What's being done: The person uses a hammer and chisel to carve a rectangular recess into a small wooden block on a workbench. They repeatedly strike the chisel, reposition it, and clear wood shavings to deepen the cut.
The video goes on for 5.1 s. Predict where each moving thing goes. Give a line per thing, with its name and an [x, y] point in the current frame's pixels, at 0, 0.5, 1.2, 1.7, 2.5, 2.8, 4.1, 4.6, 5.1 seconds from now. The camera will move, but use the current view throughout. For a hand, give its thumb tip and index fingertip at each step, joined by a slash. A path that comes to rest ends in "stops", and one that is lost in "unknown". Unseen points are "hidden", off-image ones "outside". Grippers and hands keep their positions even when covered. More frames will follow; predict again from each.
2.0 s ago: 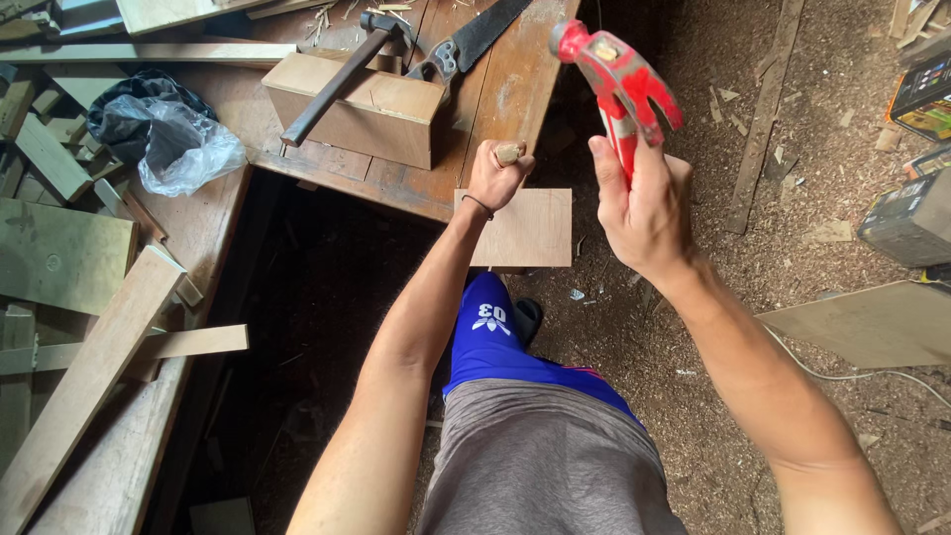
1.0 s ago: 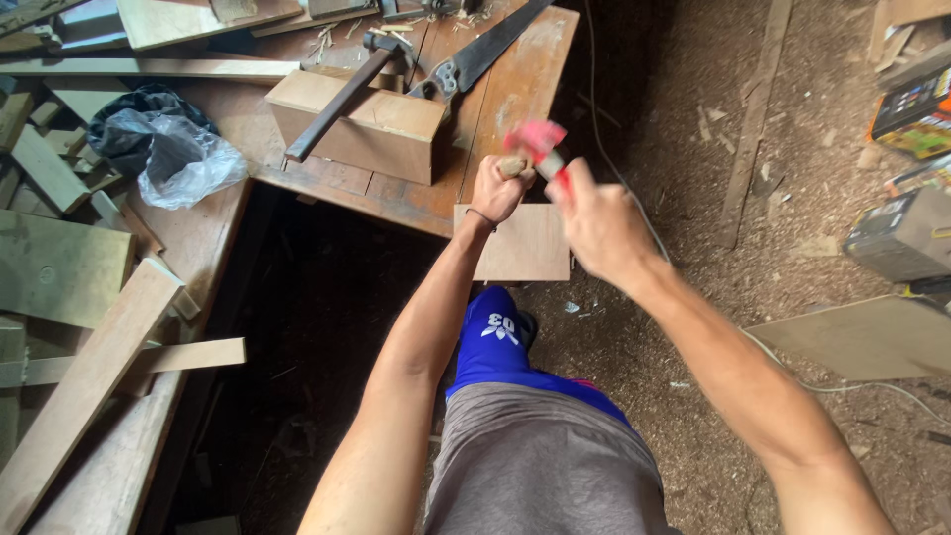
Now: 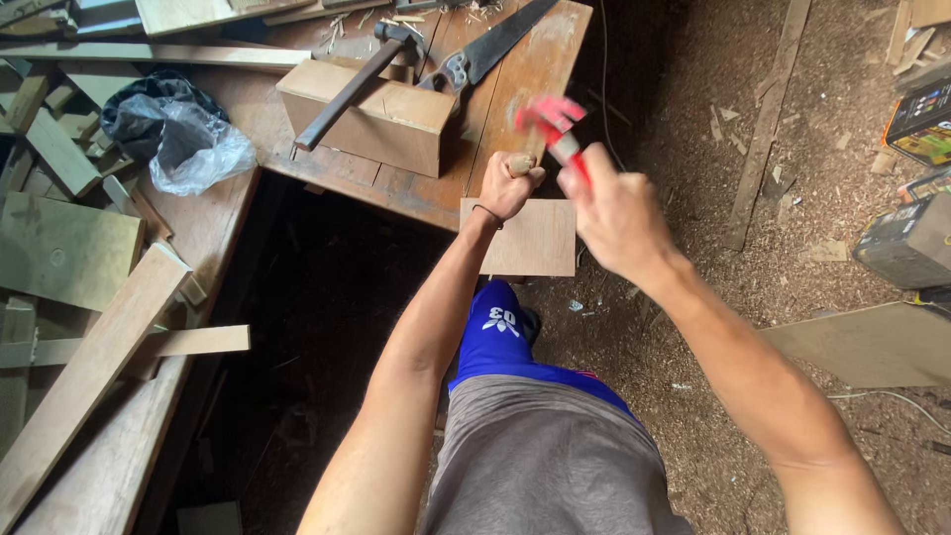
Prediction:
red claw hammer: [565, 147] [703, 66] [602, 146] [582, 175] [628, 159] [585, 181] [536, 177] [532, 179] [527, 176]
wooden-handled chisel: [519, 166] [521, 172] [520, 173] [520, 173] [518, 173] [519, 178] [527, 113] [526, 114] [522, 86]
small flat wooden block: [519, 238] [519, 238] [519, 238] [519, 238] [519, 238] [519, 238] [523, 207] [521, 212] [519, 216]
left hand: [537, 174]/[519, 183] [541, 178]/[524, 188] [539, 180]/[517, 184] [539, 179]/[522, 188] [539, 181]/[524, 192] [539, 181]/[526, 191] [547, 116]/[532, 129] [545, 120]/[519, 124] [544, 84]/[535, 101]
right hand: [567, 180]/[584, 185] [661, 110]/[660, 109] [596, 183]/[597, 162] [582, 193]/[585, 187] [612, 192]/[620, 194] [585, 210]/[588, 195] [514, 203]/[547, 169] [502, 205]/[541, 165] [501, 208]/[541, 168]

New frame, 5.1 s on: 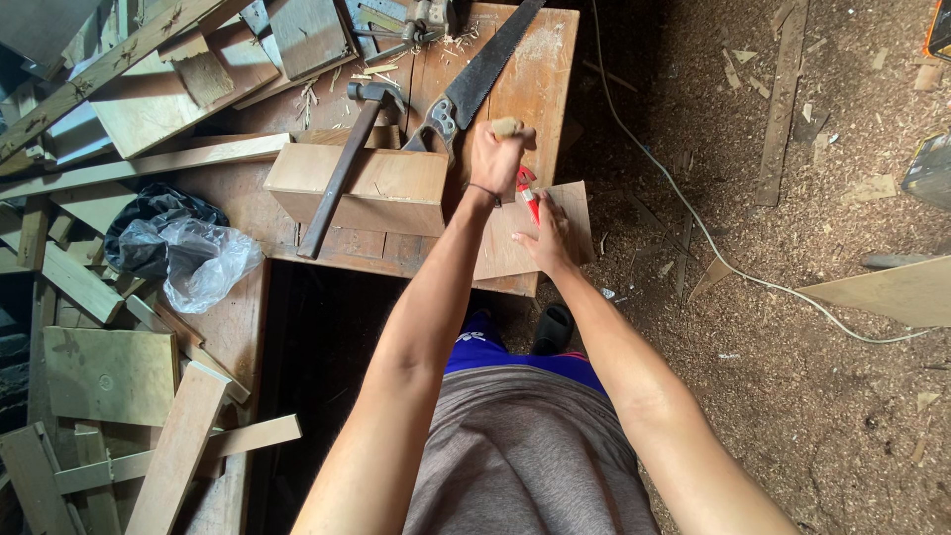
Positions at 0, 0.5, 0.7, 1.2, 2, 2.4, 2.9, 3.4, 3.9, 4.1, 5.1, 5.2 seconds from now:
wooden-handled chisel: [507, 137] [450, 200] [453, 200] [424, 209] [451, 201] [449, 210] [452, 211] [467, 199] [469, 200] [473, 199] [464, 214] [467, 216]
left hand: [530, 129]/[524, 149] [474, 185]/[459, 210] [467, 181]/[467, 205] [373, 165]/[393, 209] [410, 174]/[417, 211] [398, 184]/[416, 215] [399, 184]/[421, 210] [422, 162]/[448, 189] [429, 168]/[454, 189] [450, 163]/[461, 189] [480, 194]/[471, 220] [481, 200]/[472, 224]
right hand: [512, 237]/[543, 188] [516, 237]/[541, 192] [514, 238]/[536, 195] [514, 234]/[543, 189] [528, 239]/[542, 197] [527, 239]/[540, 197] [527, 243]/[541, 204] [527, 244]/[541, 201] [528, 244]/[541, 198] [529, 243]/[541, 197] [531, 245]/[544, 208] [531, 246]/[543, 205]

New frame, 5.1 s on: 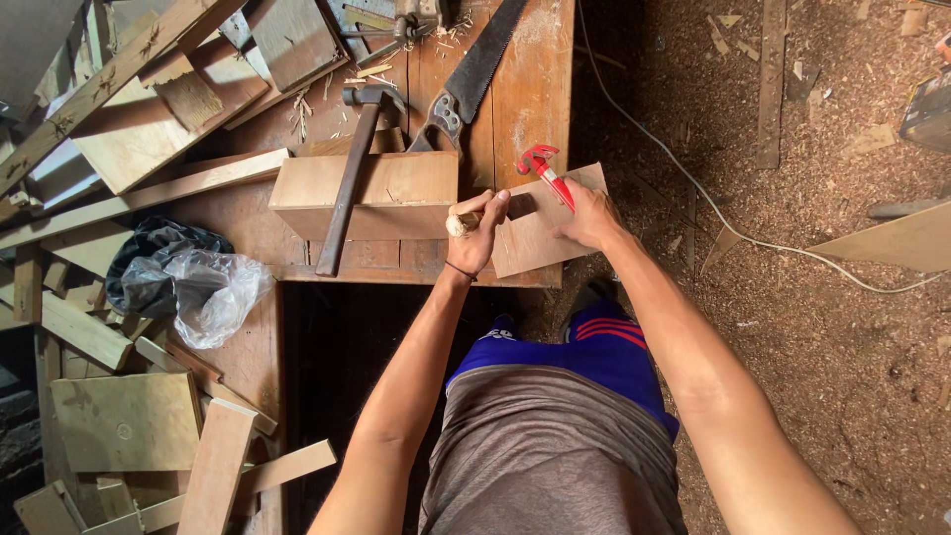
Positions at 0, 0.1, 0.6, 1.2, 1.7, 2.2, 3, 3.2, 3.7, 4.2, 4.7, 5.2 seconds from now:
red claw hammer: [553, 180] [555, 181] [547, 183] [546, 181] [547, 184] [544, 184] [544, 189] [547, 177] [594, 177] [585, 207] [573, 213] [660, 165]
wooden-handled chisel: [490, 214] [493, 216] [493, 209] [491, 203] [490, 198] [497, 199] [492, 208] [493, 208] [497, 208] [507, 206] [531, 196] [530, 188]
left hand: [505, 191]/[497, 220] [507, 197]/[499, 223] [503, 199]/[502, 214] [493, 189]/[486, 213] [494, 181]/[489, 205] [501, 178]/[492, 208] [502, 188]/[494, 214] [504, 189]/[500, 214] [526, 186]/[521, 215] [538, 183]/[529, 212] [556, 184]/[561, 198] [553, 169]/[544, 197]
right hand: [553, 234]/[562, 194] [553, 235]/[561, 191] [551, 235]/[557, 183] [552, 231]/[554, 177] [550, 233]/[554, 176] [549, 234]/[555, 176] [551, 237]/[554, 180] [546, 199]/[558, 199] [588, 208]/[594, 180] [588, 233]/[600, 219] [593, 225]/[611, 213] [632, 205]/[633, 188]

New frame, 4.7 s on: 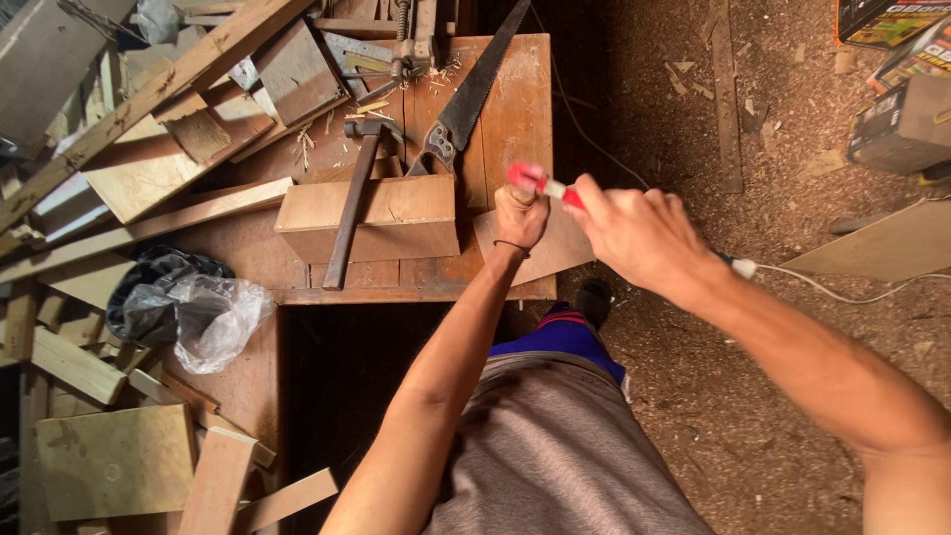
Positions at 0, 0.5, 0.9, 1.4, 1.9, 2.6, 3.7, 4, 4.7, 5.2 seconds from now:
red claw hammer: [557, 190] [629, 137] [588, 171] [602, 204] [602, 200] [623, 176] [596, 217] [597, 207] [646, 195] [594, 209]
wooden-handled chisel: [520, 198] [519, 189] [521, 191] [532, 184] [531, 185] [548, 186] [548, 201] stops
left hand: [543, 186]/[547, 199] [539, 171]/[532, 197] [547, 176]/[536, 201] [561, 185]/[549, 202] [558, 181]/[552, 196] [565, 187]/[549, 204] stops
right hand: [576, 200]/[591, 188] [608, 174]/[607, 160] [589, 207]/[592, 186] [606, 230]/[609, 220] [603, 227]/[607, 224] [622, 211]/[635, 206] [613, 236]/[612, 242] [617, 229]/[623, 245] [632, 222]/[634, 224] [603, 235]/[608, 231]

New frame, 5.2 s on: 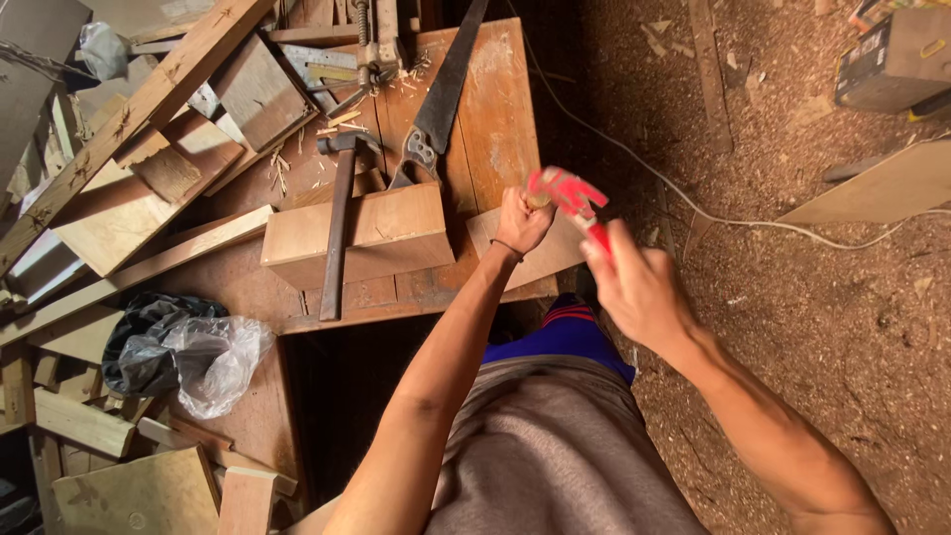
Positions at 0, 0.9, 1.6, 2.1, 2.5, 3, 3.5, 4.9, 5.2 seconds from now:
red claw hammer: [585, 218] [600, 207] [594, 182] [587, 180] [597, 168] [569, 176] [559, 157] [624, 129] [575, 167]
wooden-handled chisel: [533, 201] [532, 193] [487, 199] [495, 205] [499, 203] [503, 194] [505, 191] [495, 201] [466, 222]
left hand: [555, 197]/[537, 213] [554, 190]/[540, 208] [507, 188]/[503, 206] [522, 198]/[514, 218] [527, 202]/[513, 218] [530, 196]/[516, 214] [530, 197]/[517, 212] [524, 202]/[518, 217] [468, 198]/[469, 219]
right hand: [598, 245]/[603, 239] [604, 246]/[608, 236] [586, 211]/[590, 225] [581, 206]/[583, 224] [605, 202]/[610, 208] [591, 209]/[605, 215] [587, 188]/[597, 177] [620, 162]/[621, 173] [559, 201]/[579, 193]

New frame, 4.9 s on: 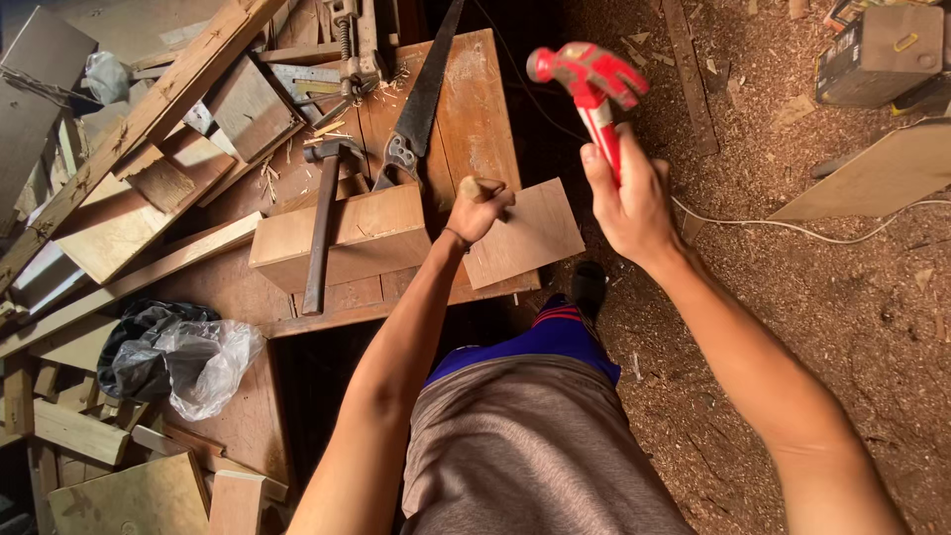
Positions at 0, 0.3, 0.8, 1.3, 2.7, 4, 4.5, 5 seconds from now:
red claw hammer: [597, 114] [563, 160] [578, 187] [589, 196] [583, 201] stops
wooden-handled chisel: [481, 195] [452, 216] [426, 219] [451, 213] [453, 207] [449, 189] [454, 192] [464, 195]
left hand: [510, 195]/[504, 210] [453, 192]/[455, 213] [390, 188]/[397, 226] [421, 185]/[422, 220] [428, 179]/[425, 206] [437, 159]/[441, 180] [434, 161]/[443, 174] [447, 166]/[462, 185]
right hand: [594, 148]/[597, 159] [548, 195]/[567, 186] [552, 218]/[575, 209] [559, 218]/[576, 215] [555, 221]/[575, 221] stops

